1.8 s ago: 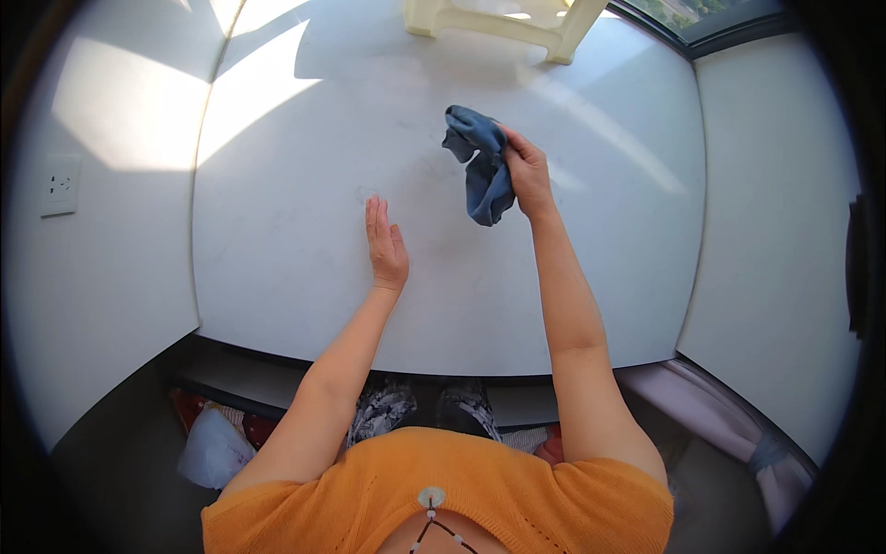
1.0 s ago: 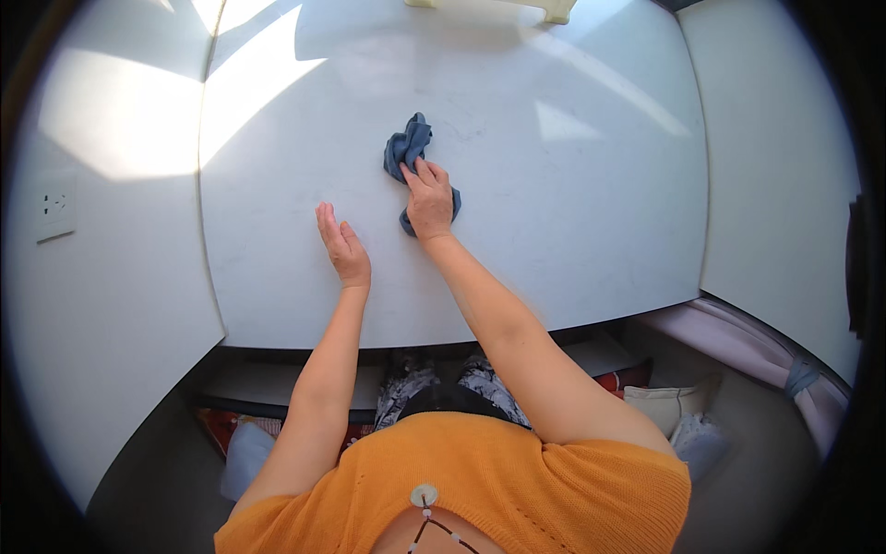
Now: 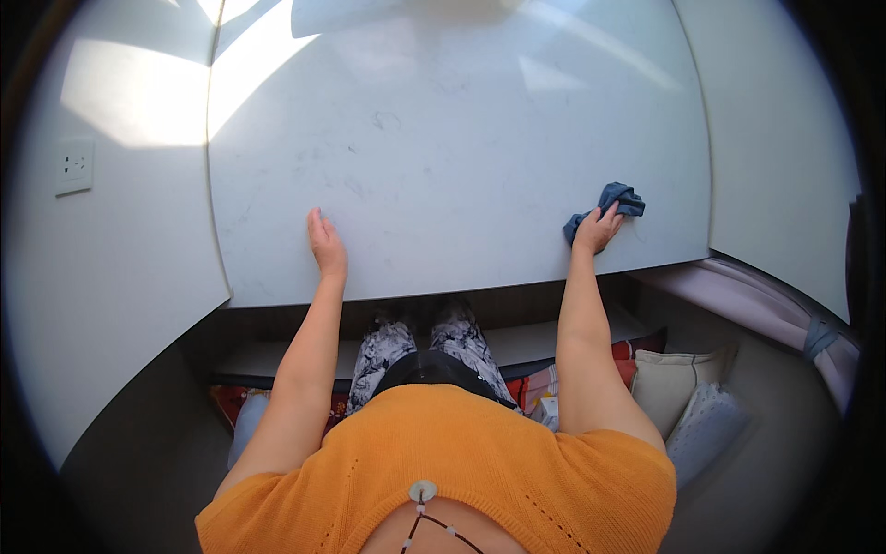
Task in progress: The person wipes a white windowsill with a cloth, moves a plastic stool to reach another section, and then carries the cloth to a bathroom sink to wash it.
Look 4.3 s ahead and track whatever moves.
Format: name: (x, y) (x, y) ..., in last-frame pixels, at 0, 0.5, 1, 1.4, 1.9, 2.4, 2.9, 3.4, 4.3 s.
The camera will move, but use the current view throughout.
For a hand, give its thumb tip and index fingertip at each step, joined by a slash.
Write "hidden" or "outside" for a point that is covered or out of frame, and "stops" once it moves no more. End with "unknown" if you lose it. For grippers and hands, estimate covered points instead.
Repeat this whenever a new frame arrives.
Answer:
blue cleaning cloth: (608, 209) (423, 143) (292, 169) (540, 243) (372, 242) (267, 242) (283, 258) (241, 216) (250, 277)
left hand: (325, 220)/(317, 208) (306, 225)/(300, 211) (247, 244)/(244, 229) (262, 247)/(261, 232) (248, 255)/(245, 241) (236, 271)/(234, 256) (235, 283)/(241, 270) (234, 298)/(240, 284) (234, 288)/(226, 279)
right hand: (597, 207)/(617, 202) (421, 167)/(419, 145) (308, 166)/(300, 147) (541, 245)/(553, 226) (368, 265)/(368, 249) (282, 252)/(273, 237) (299, 281)/(281, 271) (253, 230)/(242, 225) (267, 284)/(262, 284)

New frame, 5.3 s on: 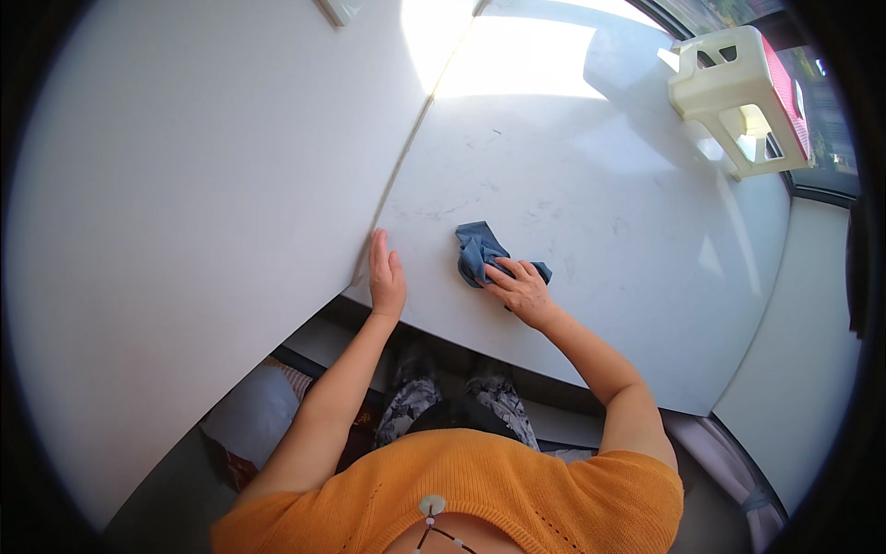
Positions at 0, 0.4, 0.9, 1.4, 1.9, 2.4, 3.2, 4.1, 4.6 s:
blue cleaning cloth: (485, 258) (487, 165) (561, 179) (544, 150) (685, 238) (654, 117) (634, 53) outside (485, 71)
left hand: (393, 253)/(382, 232) (402, 248)/(392, 224) (435, 189)/(423, 164) (453, 129)/(437, 103) (454, 122)/(430, 96) unknown
right hand: (499, 286)/(486, 278) (508, 183)/(491, 176) (576, 208)/(559, 194) (548, 180)/(537, 165) (694, 239)/(705, 236) (637, 118)/(643, 105) (618, 54)/(636, 48) outside (489, 53)/(476, 42)

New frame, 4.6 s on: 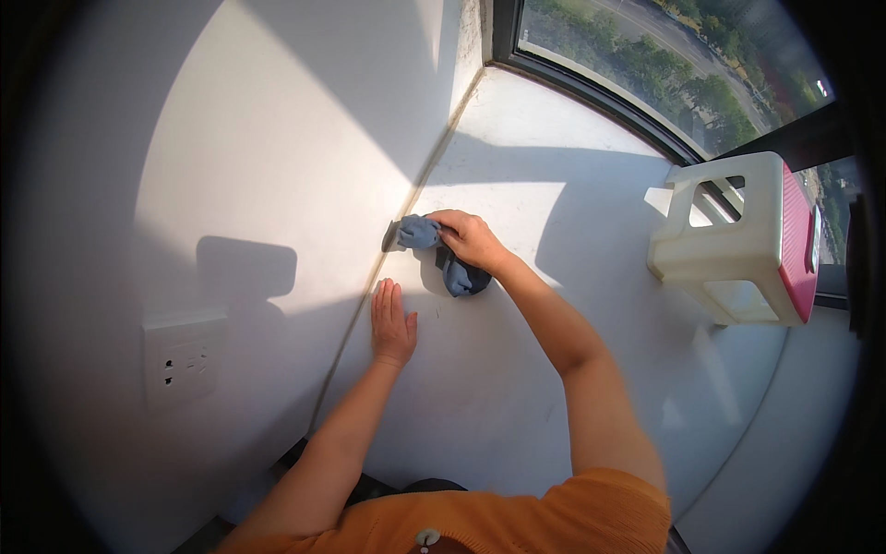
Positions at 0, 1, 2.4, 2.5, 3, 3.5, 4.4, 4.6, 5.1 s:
blue cleaning cloth: (440, 249) (466, 136) (490, 405) (493, 404) (505, 385) (486, 288) (427, 315) (362, 367) (420, 433)
left hand: (414, 312)/(396, 284) (417, 314)/(400, 287) (387, 420)/(383, 396) (392, 418)/(387, 395) (419, 410)/(411, 388) (421, 415)/(411, 393) (352, 435)/(368, 427) (360, 440)/(375, 434) (375, 431)/(391, 431)
right hand: (446, 227)/(434, 215) (466, 146)/(463, 126) (517, 403)/(507, 379) (521, 407)/(508, 388) (517, 396)/(511, 381) (491, 303)/(486, 278) (419, 323)/(419, 293) (375, 378)/(358, 370) (435, 439)/(416, 434)

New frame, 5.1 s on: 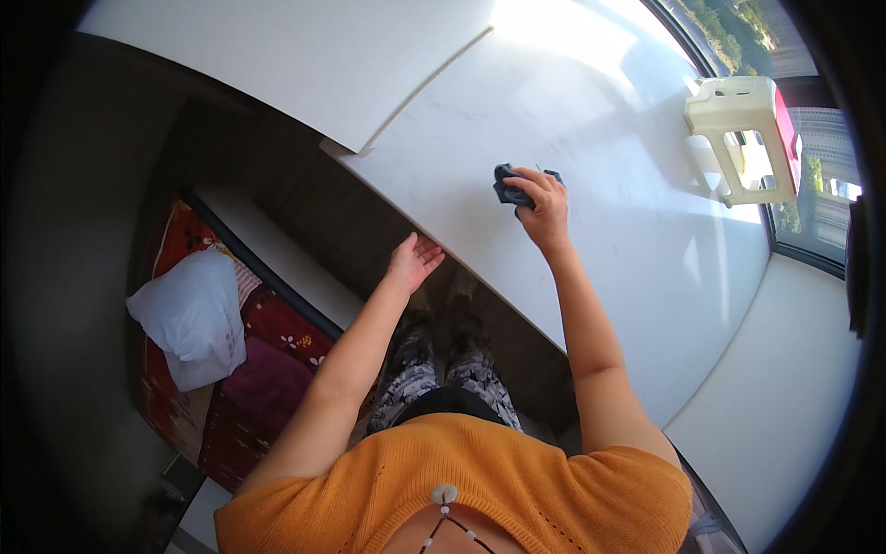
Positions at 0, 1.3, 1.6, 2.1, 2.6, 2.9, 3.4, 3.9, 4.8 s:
blue cleaning cloth: (515, 187) (525, 179) (509, 155) (467, 237) (539, 238) (431, 211) (548, 301) (423, 197) (522, 303)
left hand: (412, 230)/(429, 236) (423, 214)/(441, 225) (424, 214)/(443, 225) (421, 223)/(442, 231) (418, 236)/(440, 246) (404, 233)/(422, 239) (415, 228)/(438, 237) (355, 207)/(375, 202) (394, 235)/(413, 234)
right hand: (527, 202)/(514, 184) (526, 188)/(526, 160) (504, 175)/(510, 147) (473, 244)/(467, 217) (544, 242)/(562, 220) (440, 237)/(437, 212) (540, 310)/(550, 295) (430, 217)/(425, 192) (531, 315)/(533, 298)

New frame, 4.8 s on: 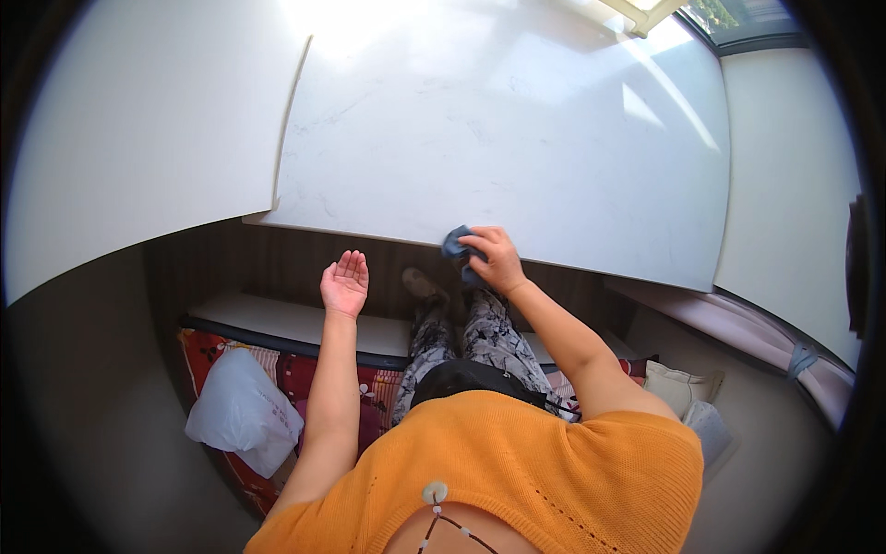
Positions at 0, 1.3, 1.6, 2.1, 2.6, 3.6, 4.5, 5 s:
blue cleaning cloth: (461, 249) (623, 293) (630, 226) (543, 234) (428, 264) (115, 335) (101, 384) (102, 418)
left hand: (333, 262)/(344, 252) (445, 201)/(464, 207) (448, 200)/(466, 207) (443, 228)/(462, 233) (344, 331)/(365, 322) (161, 412)/(150, 398) (134, 423)/(126, 416) (129, 444)/(124, 440)
right hand: (478, 254)/(467, 240) (625, 292)/(637, 284) (632, 232)/(642, 218) (548, 248)/(544, 229) (440, 263)/(413, 248) (105, 341)/(109, 329) (97, 390)/(105, 392) (98, 422)/(108, 429)

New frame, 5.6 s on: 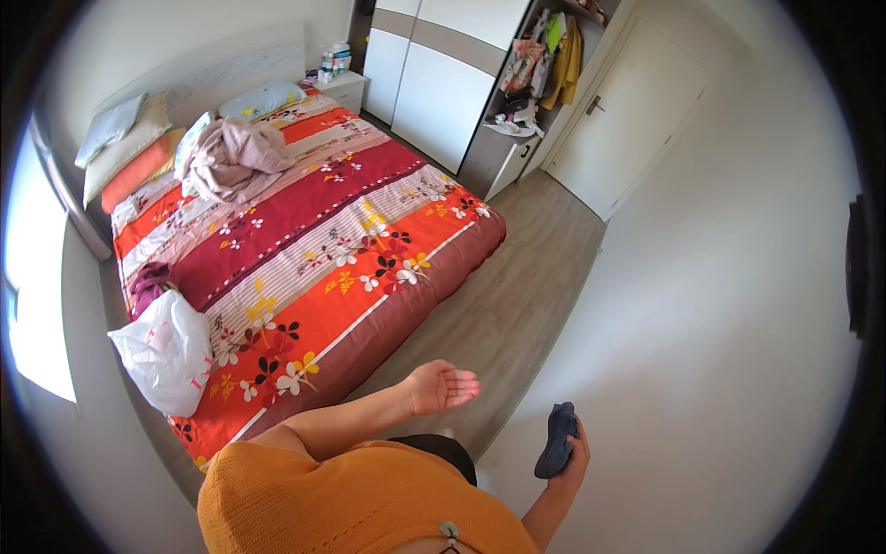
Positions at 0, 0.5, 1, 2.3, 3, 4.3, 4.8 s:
blue cleaning cloth: (556, 440) (611, 310) (619, 258) (627, 161) (600, 124) (589, 121) (591, 125)
white door with dark handle: (631, 114) (631, 114) (631, 114) (631, 114) (631, 114) (604, 108) (609, 111)
left hand: (455, 364)/(474, 374) (531, 292)/(548, 296) (553, 235)/(565, 237) (590, 143)/(595, 142) (584, 114)/(587, 115) stops
right hand: (569, 436)/(575, 411) (621, 308)/(617, 292) (625, 253)/(620, 245) (630, 155)/(626, 156) (601, 119)/(603, 115) (591, 116)/(593, 113) (593, 119)/(594, 116)

